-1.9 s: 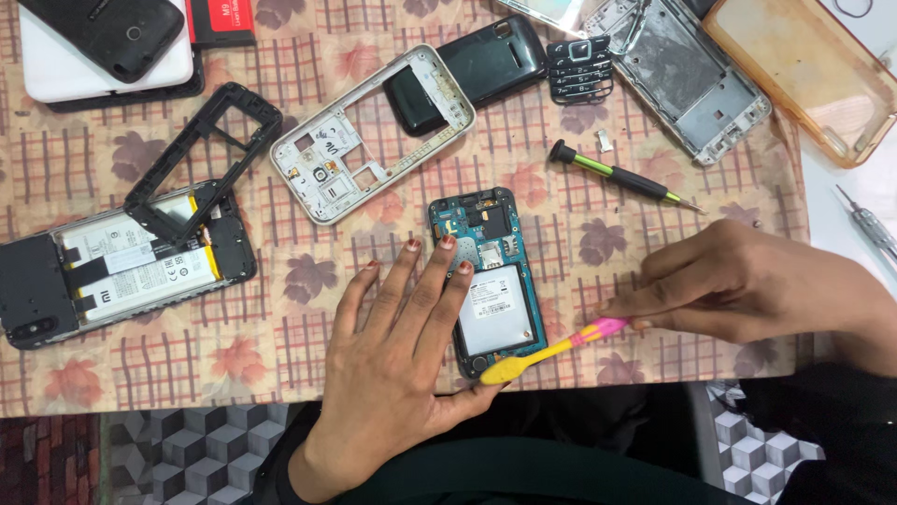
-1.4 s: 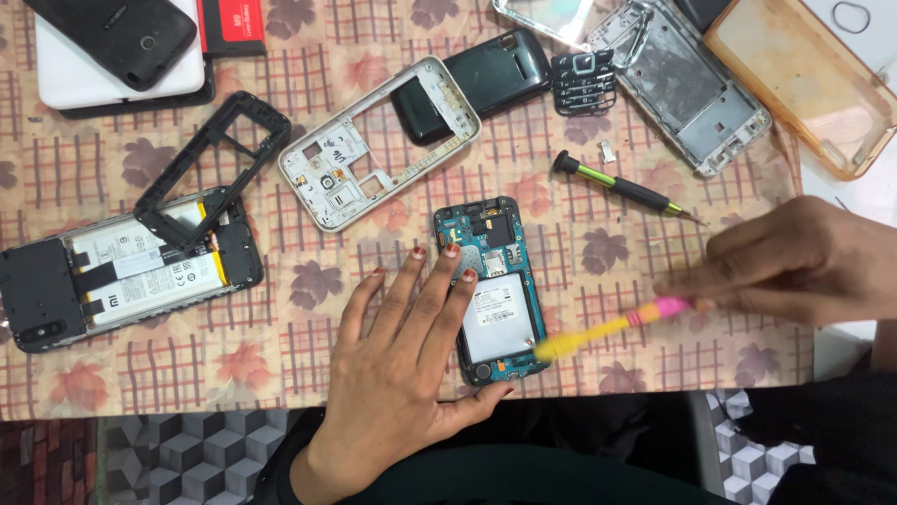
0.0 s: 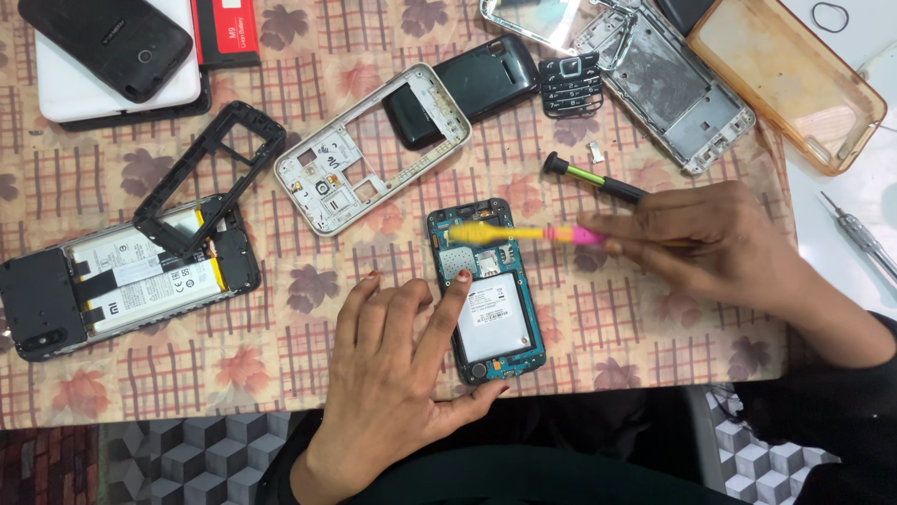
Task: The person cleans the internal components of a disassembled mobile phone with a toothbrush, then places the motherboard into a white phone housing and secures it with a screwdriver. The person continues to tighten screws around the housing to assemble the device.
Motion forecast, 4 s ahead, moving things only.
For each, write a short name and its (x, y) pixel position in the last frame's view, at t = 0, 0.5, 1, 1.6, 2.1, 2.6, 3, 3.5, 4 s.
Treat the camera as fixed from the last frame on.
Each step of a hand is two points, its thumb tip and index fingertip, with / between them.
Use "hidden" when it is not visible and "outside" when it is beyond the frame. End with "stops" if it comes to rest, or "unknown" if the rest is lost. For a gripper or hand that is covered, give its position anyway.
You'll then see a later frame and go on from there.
yellow and pink toothbrush: (586, 236) (582, 230) (584, 258) (579, 253) (583, 235) (642, 215) (637, 247) (642, 242) (638, 293)
right hand: (615, 246)/(596, 231) (619, 236)/(600, 215) (614, 267)/(593, 254) (611, 256)/(586, 247) (620, 242)/(599, 230) (680, 221)/(651, 208) (693, 241)/(646, 229) (688, 243)/(651, 243) (700, 281)/(664, 275)

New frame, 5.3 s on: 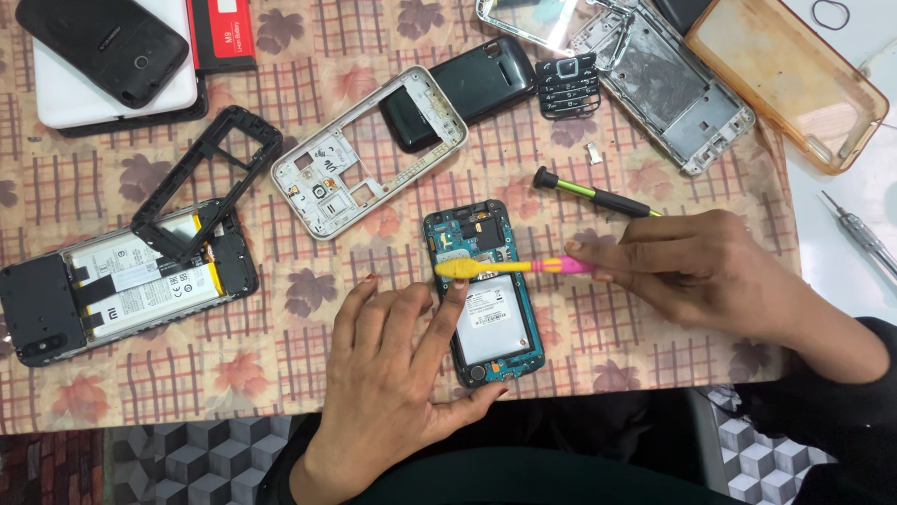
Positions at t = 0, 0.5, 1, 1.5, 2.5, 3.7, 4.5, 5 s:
yellow and pink toothbrush: (575, 265) (585, 246) (592, 277) (586, 272) (643, 242) (631, 219) (573, 222) (599, 191)
left hand: (498, 387)/(453, 292) (498, 386)/(453, 291) (501, 392)/(438, 274) (498, 388)/(435, 271) (499, 387)/(437, 274) (498, 386)/(440, 276) stops
right hand: (608, 266)/(590, 269) (625, 254)/(601, 242) (633, 280)/(601, 263) (627, 271)/(599, 264) (668, 244)/(635, 229) (686, 219)/(659, 207) (620, 234)/(586, 210) (638, 211)/(608, 182)

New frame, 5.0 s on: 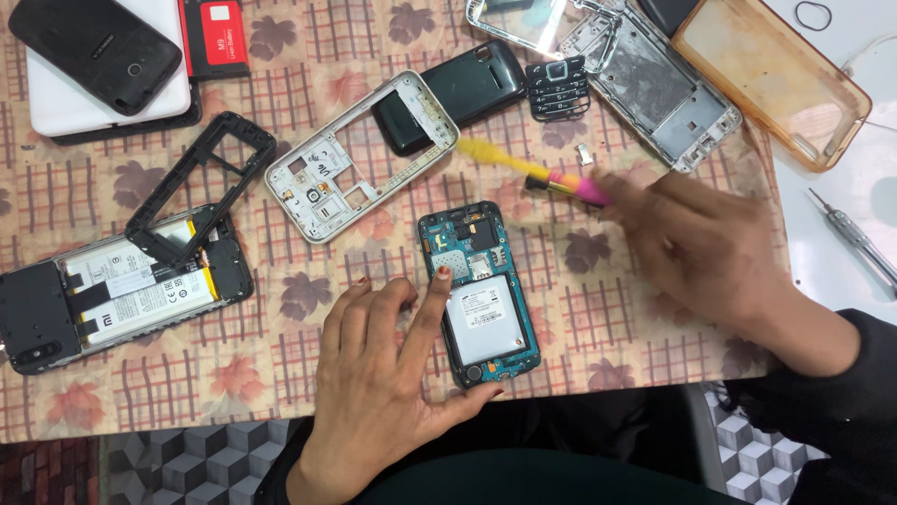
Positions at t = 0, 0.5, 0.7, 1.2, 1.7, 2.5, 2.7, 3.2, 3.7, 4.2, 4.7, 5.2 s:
yellow and pink toothbrush: (590, 191) (645, 123) (670, 277) (708, 91) (673, 113) stops
white phone housing: (362, 157) (362, 157) (362, 157) (362, 157) (362, 157) (584, 322) (522, 319) (482, 301) (488, 292) (495, 289) stops
left hand: (494, 390)/(439, 277) (490, 383)/(438, 273) (470, 363)/(443, 298) (501, 386)/(482, 355) (494, 380)/(479, 355) (427, 382)/(395, 309) (500, 451)/(504, 374) (484, 396)/(465, 368) (491, 387)/(454, 348) (491, 388)/(446, 347) (497, 388)/(459, 317) (488, 392)/(459, 321)
right hand: (629, 211)/(599, 182) (696, 151)/(669, 130) (707, 272)/(674, 263) (719, 116)/(712, 87) (588, 175)/(566, 143) (588, 184)/(556, 209) (496, 232)/(461, 227) (485, 239)/(432, 201) (490, 226)/(451, 185) (496, 228)/(460, 191) (489, 230)/(460, 189) (503, 207)/(476, 186)

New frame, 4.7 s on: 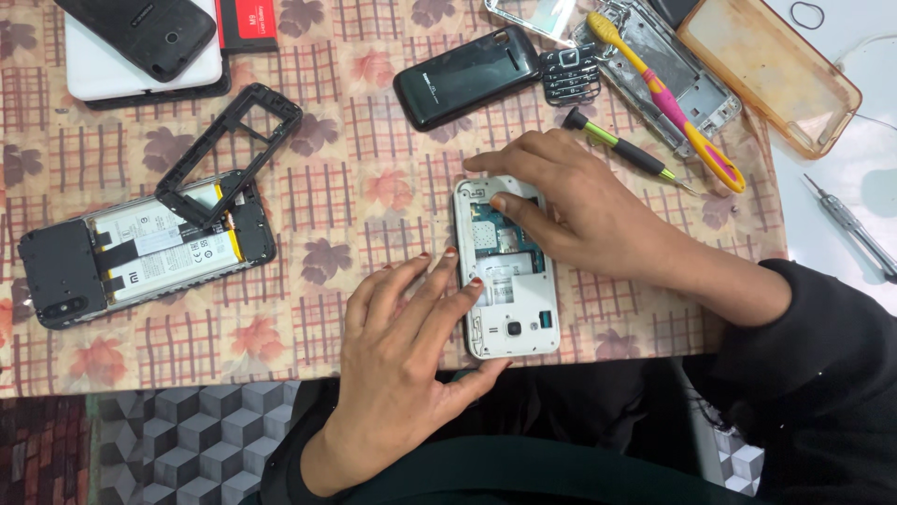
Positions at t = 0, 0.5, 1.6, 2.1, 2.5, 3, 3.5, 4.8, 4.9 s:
phone body with blue motherboard: (503, 262) (506, 263) (508, 249) (511, 255) (513, 243) (513, 257) (473, 166) (475, 96) (474, 94)
white phone housing: (507, 267) (508, 266) (506, 256) (511, 262) (513, 248) (513, 263) (474, 169) (474, 96) (472, 93)
left hand: (503, 358)/(469, 289) (495, 362)/(469, 290) (482, 189)/(471, 184) (488, 187)/(480, 191) (483, 181)/(470, 202) (490, 186)/(474, 209) (415, 113)/(412, 135) (490, 204)/(470, 131) (486, 201)/(472, 135)
right hand: (499, 207)/(474, 167) (514, 185)/(488, 167) (539, 172)/(504, 180) (533, 178)/(516, 187) (539, 168)/(515, 181) (534, 169)/(516, 200) (526, 222)/(508, 227) (527, 192)/(498, 177) (527, 192)/(499, 176)

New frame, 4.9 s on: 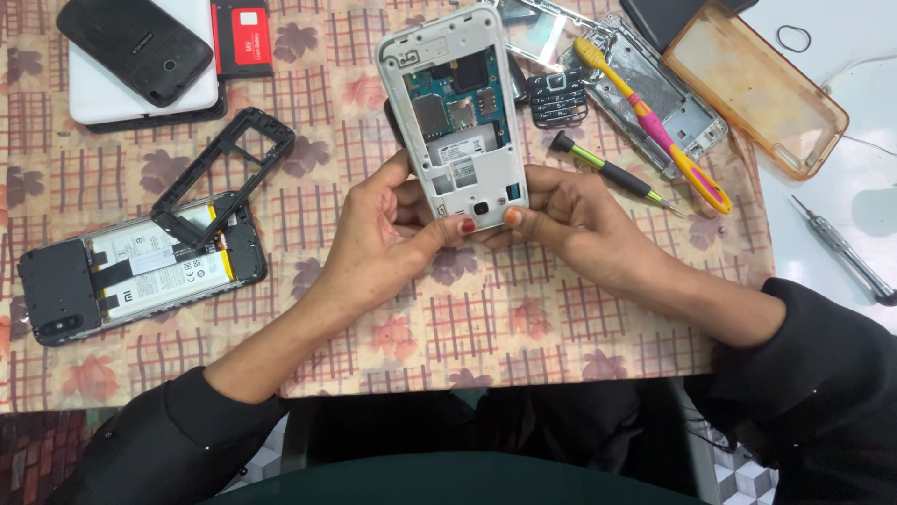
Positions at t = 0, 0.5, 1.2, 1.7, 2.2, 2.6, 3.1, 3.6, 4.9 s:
phone body with blue motherboard: (454, 122) (446, 138) (438, 139) (444, 153) (502, 250) (517, 261) (507, 216) (494, 248) (467, 250)
white phone housing: (453, 121) (446, 138) (445, 138) (483, 91) (533, 257) (533, 258) (507, 209) (492, 243) (464, 243)
left hand: (466, 224)/(454, 160) (442, 186)/(439, 131) (416, 199)/(424, 132) (421, 186)/(431, 138) (478, 283)/(507, 207) (496, 280)/(524, 222) (479, 246)/(494, 178) (453, 195)/(470, 204) (446, 210)/(460, 221)
right hand: (507, 215)/(481, 200) (509, 216)/(486, 179) (523, 212)/(519, 126) (596, 140)/(603, 38) (561, 195)/(543, 140) (533, 188)/(539, 148) (557, 167)/(521, 147) (530, 198)/(518, 215) (514, 246)/(502, 263)

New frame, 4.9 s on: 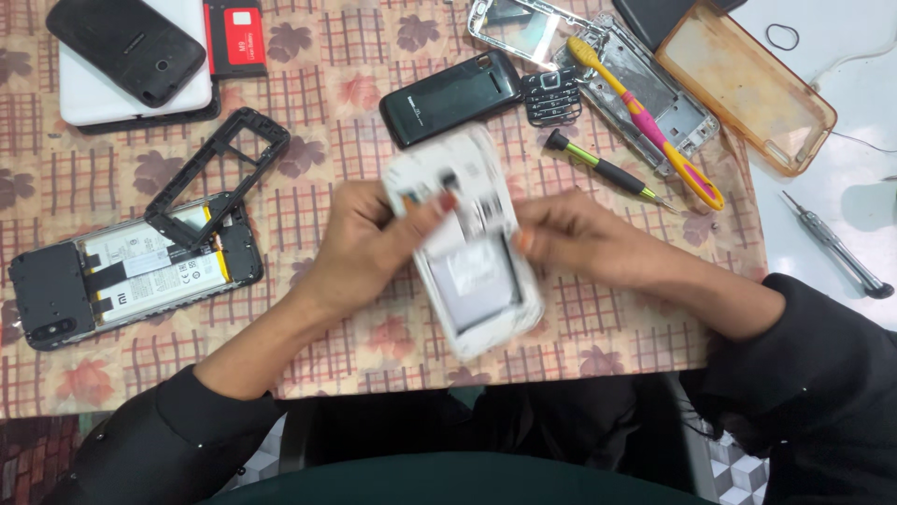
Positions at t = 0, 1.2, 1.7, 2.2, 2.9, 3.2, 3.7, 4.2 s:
phone body with blue motherboard: (464, 248) (439, 228) (431, 271) stops
white phone housing: (461, 241) (435, 221) (427, 267) stops
black and green screwdriver: (610, 171) (610, 171) (610, 171) (610, 122) (616, 133) (625, 136) (575, 213) (624, 138)
left hand: (444, 209)/(457, 219) (420, 309)/(390, 302) (457, 352)/(458, 334) (469, 374)/(471, 345) (477, 376)/(476, 340) (480, 369)/(475, 338) (489, 363)/(490, 306) (491, 366)/(491, 310)
right hand: (512, 244)/(500, 261) (506, 286)/(470, 262) (539, 212)/(537, 165) (618, 163)/(614, 67) (603, 182)/(648, 99) (619, 179)/(677, 93) (568, 260)/(620, 171) (628, 173)/(682, 92)

